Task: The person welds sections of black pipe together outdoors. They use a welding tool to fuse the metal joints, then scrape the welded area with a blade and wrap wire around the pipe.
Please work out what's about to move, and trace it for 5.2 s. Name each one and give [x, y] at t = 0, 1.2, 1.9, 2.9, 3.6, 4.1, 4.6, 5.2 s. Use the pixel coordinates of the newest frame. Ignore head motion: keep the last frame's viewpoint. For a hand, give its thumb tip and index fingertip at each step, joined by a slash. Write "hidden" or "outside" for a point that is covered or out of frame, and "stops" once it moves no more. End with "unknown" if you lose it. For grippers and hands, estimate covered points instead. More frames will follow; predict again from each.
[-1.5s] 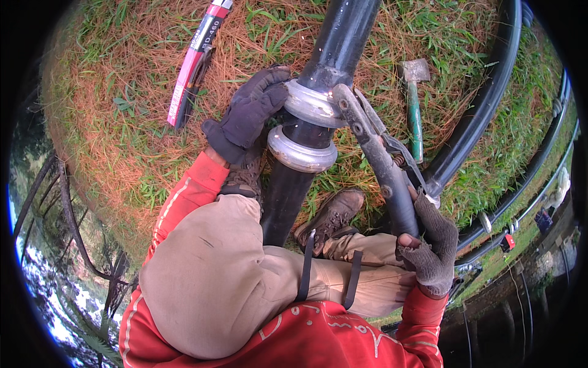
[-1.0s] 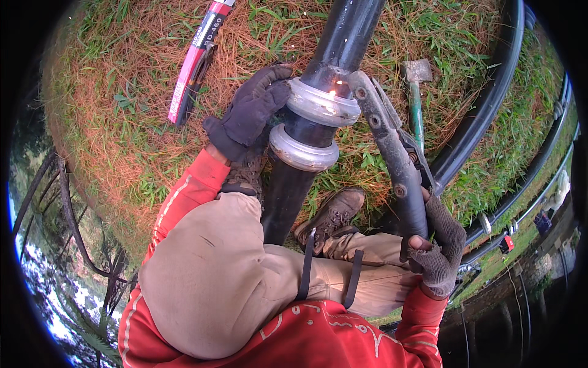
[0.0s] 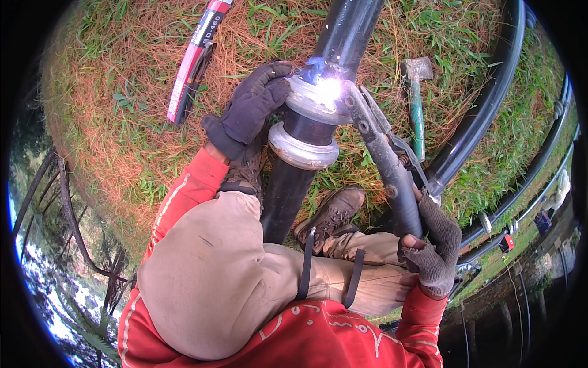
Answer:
black welding electrode holder: [388, 162] [428, 133] [442, 108] [433, 84] stops
pink RD-460 electrode pack: [195, 54] [200, 48] [208, 74] [226, 151] [165, 93] [161, 102] stops
thin welding rod: hidden hidden hidden [285, 149] [338, 56] [181, 40] [224, 14] outside
green-handled hatchet: [415, 99] [415, 99] [415, 99] [415, 99] [415, 99] [415, 99] [404, 98] [449, 87]
left hand: [282, 84]/[290, 68] [223, 43]/[194, 28] [223, 91]/[208, 60] [227, 187]/[242, 140] [177, 102]/[139, 64] [223, 52]/[221, 33] [238, 10]/[242, 5] [305, 14]/[311, 5]
right hand: [403, 245]/[413, 191] [424, 221]/[433, 176] [436, 152]/[457, 126] [315, 151]/[310, 140] [466, 145]/[456, 143] [398, 102]/[415, 94] [399, 108]/[407, 107] [419, 100]/[442, 92]

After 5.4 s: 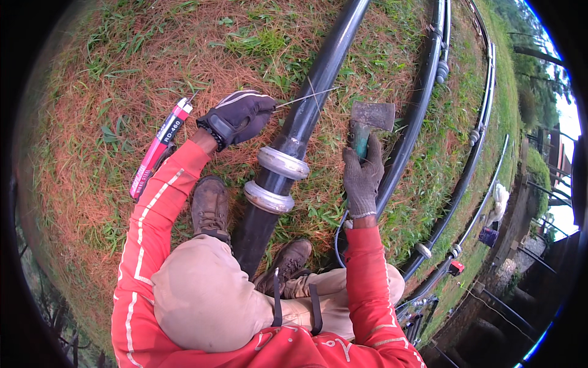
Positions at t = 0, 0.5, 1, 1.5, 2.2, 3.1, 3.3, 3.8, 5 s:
thin welding rod: [289, 102] [288, 102] [294, 102] [305, 103] [284, 104] [341, 121] [340, 120] [339, 119] [339, 107]
green-handled hatchet: [363, 136] [340, 108] [332, 112] [331, 114] [329, 116] [316, 131] stops
left hand: [268, 114]/[269, 111] [260, 116]/[256, 117] [275, 113]/[277, 109] [296, 112]/[297, 99] [256, 114]/[253, 109] [297, 111]/[300, 106] [298, 110]/[300, 104] [294, 111]/[299, 106] [297, 112]/[297, 112]
right hand: [347, 149]/[369, 134] [336, 133]/[349, 102] [333, 136]/[345, 105] [331, 138]/[343, 107] [329, 140]/[344, 108] [326, 157]/[336, 121] [328, 154]/[338, 119] [329, 157]/[335, 121] [324, 151]/[335, 118]

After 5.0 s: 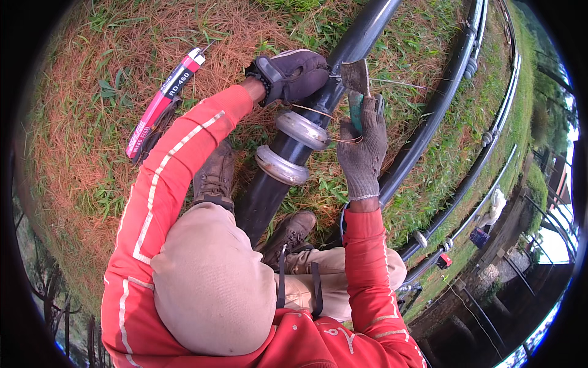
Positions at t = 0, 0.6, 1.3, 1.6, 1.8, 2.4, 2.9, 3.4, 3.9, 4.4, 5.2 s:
thin welding rod: [372, 80] [367, 85] [371, 87] [379, 90] [367, 98] [360, 93] [340, 87] [324, 85] [304, 86] [311, 87] [296, 87]
green-handled hatchet: [356, 98] [350, 99] [342, 101] [341, 102] [345, 101] [345, 108] [351, 110] [354, 113] [346, 108] [351, 111] [353, 118]
left hand: [325, 77]/[324, 77] [310, 78]/[302, 78] [313, 82]/[319, 74] [308, 81]/[317, 74] [310, 82]/[314, 75] [294, 86]/[296, 78] [277, 80]/[277, 72] [252, 84]/[254, 75] [227, 91]/[228, 83] [260, 96]/[261, 87] [241, 97]/[248, 82]
right hand: [349, 123]/[367, 90] [346, 126]/[365, 93] [342, 130]/[360, 93] [338, 131]/[360, 95] [341, 131]/[363, 96] [339, 135]/[361, 101] [342, 134]/[366, 102] [345, 135]/[368, 104] [342, 135]/[358, 103] [341, 132]/[365, 106] [344, 133]/[365, 106]

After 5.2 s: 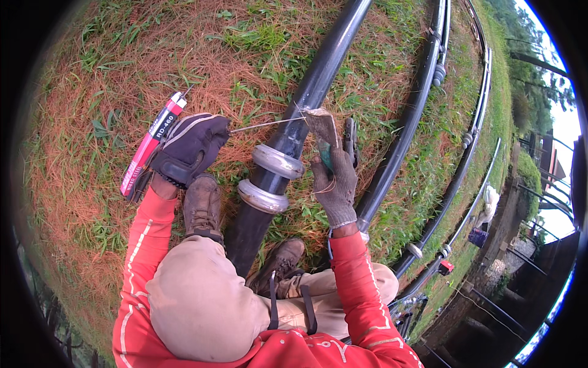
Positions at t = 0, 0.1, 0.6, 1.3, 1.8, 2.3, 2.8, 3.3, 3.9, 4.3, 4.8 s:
thin welding rod: [268, 123] [271, 123] [289, 119] [298, 118] [307, 115] [319, 115] [330, 118] [330, 113] [332, 105] [336, 118] [335, 119]
left hand: [221, 137]/[225, 122] [225, 134]/[229, 121] [246, 128]/[246, 121] [267, 122]/[270, 116] [280, 119]/[289, 113] [270, 123]/[271, 118] [289, 124]/[289, 119] [292, 126]/[292, 115] [287, 126]/[294, 113] [286, 119]/[294, 104] [280, 121]/[291, 110]

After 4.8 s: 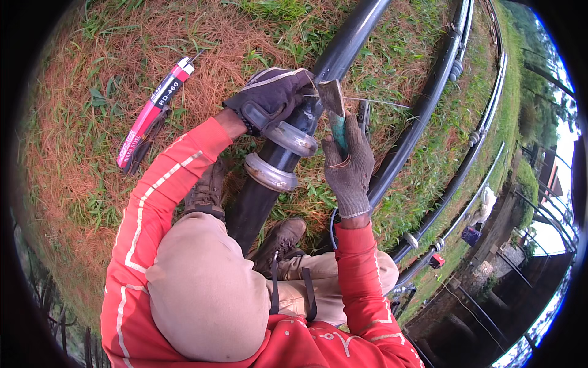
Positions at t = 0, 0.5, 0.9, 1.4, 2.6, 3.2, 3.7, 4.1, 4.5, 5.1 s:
thin welding rod: [354, 98] [335, 98] [307, 98] [280, 103] [260, 106] [278, 100] [309, 97] [330, 97] [333, 96] [351, 92]
green-handled hatchet: [336, 119] [332, 125] [343, 126] [339, 123] [342, 129] [342, 123] [344, 120] [346, 124] [346, 118] [346, 118]
left hand: [296, 94]/[309, 84] [274, 99]/[283, 90] [254, 100]/[259, 92] [219, 113]/[231, 99] [195, 121]/[203, 109] [222, 112]/[230, 100] [248, 107]/[253, 101] [272, 102]/[274, 98] [290, 99]/[295, 95] [304, 100]/[311, 83]
right hand: [329, 140]/[349, 112] [326, 137]/[342, 125] [332, 134]/[341, 123] [334, 128]/[340, 129] [336, 132]/[345, 127] [337, 126]/[342, 128] [339, 126]/[345, 129] [336, 126]/[343, 128] [339, 124]/[345, 127] [337, 120]/[343, 124]

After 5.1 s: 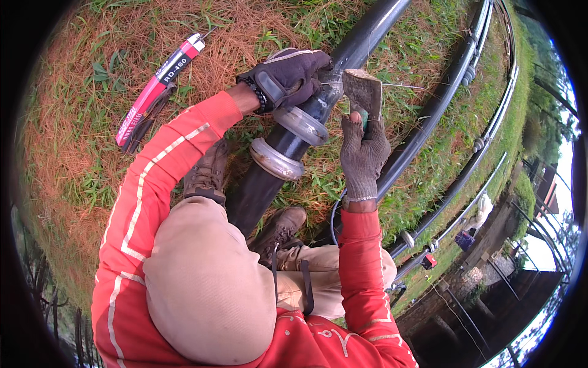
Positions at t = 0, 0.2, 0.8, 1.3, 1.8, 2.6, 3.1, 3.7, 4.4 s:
thin welding rod: [367, 84] [373, 85] [372, 83] [372, 82] [377, 75] [361, 79] [370, 82] stops
green-handled hatchet: [360, 110] [360, 106] [364, 111] [355, 107] [349, 107] [362, 104] [353, 101] [348, 106] [347, 103]
left hand: [318, 87]/[327, 70] [320, 82]/[329, 65] [320, 90]/[321, 72] [320, 92]/[317, 78] [321, 84]/[320, 73] [299, 85]/[300, 79] [308, 85]/[308, 80] [311, 87]/[312, 81] [312, 85]/[315, 80]
right hand: [352, 111]/[356, 115] [353, 111]/[359, 119] [354, 112]/[359, 117] [345, 109]/[353, 119] [340, 111]/[351, 122] [353, 108]/[357, 119] [345, 109]/[354, 122] [341, 114]/[353, 128] [339, 114]/[350, 128]

